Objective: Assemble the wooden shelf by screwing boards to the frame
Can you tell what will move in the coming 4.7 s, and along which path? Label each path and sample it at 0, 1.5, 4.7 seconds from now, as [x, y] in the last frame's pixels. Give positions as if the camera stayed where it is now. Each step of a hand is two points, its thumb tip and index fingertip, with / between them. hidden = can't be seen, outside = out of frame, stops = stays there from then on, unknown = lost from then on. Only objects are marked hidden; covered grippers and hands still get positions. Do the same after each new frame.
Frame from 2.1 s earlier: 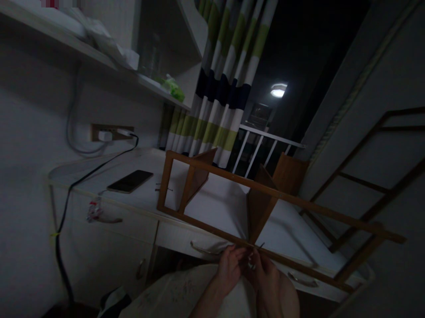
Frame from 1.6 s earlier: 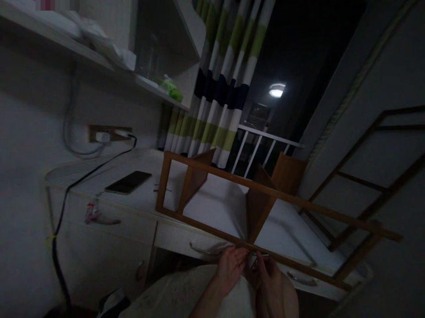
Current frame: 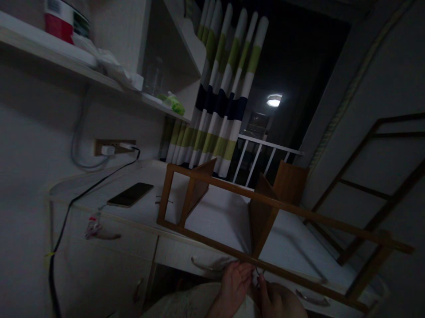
left hand: [239, 262]/[250, 264] [240, 261]/[248, 262] [170, 232]/[158, 221]
right hand: [272, 302]/[259, 279] [261, 295]/[257, 295] unknown

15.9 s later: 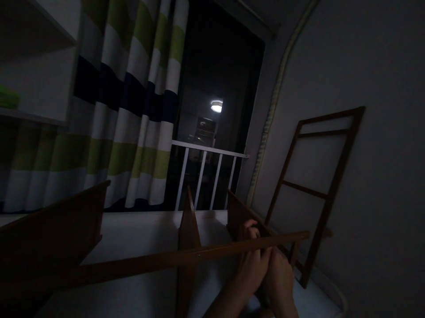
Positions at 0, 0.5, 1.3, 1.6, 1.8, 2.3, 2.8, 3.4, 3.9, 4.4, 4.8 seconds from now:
wooden shelf frame with attached boards: [189, 256] [189, 256] [162, 255] [151, 255] [142, 254] [137, 254] [137, 254] [137, 254] [134, 255] [130, 254] [129, 255]
wooden shelf board: [244, 224] [246, 227] [245, 234] [243, 235] [244, 233] [248, 230] [246, 228] [249, 230] [254, 231] [253, 228] [254, 227]
small dark screw: hidden hidden hidden hidden hidden hidden hidden hidden [289, 239] [282, 242] [280, 244]
left hand: [266, 246]/[263, 234] [273, 243]/[269, 232] [270, 250]/[261, 238] [269, 251]/[260, 230] [267, 245]/[258, 224] [268, 242]/[263, 224] [269, 239]/[262, 214] [271, 240]/[266, 216] [269, 239]/[277, 228] [265, 237]/[278, 226] [266, 237]/[279, 225]
right hand: [267, 255]/[265, 250] [294, 268]/[297, 263] unknown

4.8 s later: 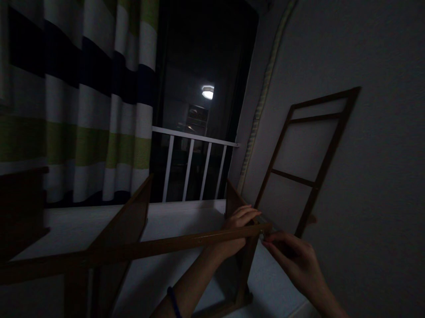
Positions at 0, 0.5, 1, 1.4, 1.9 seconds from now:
wooden shelf frame with attached boards: [80, 261] [78, 260] [98, 260] [107, 255] [110, 253]
wooden shelf board: [236, 218] [235, 216] [234, 211] stops
right hand: [267, 244]/[265, 244] [265, 241]/[264, 235] [264, 236]/[261, 237] stops

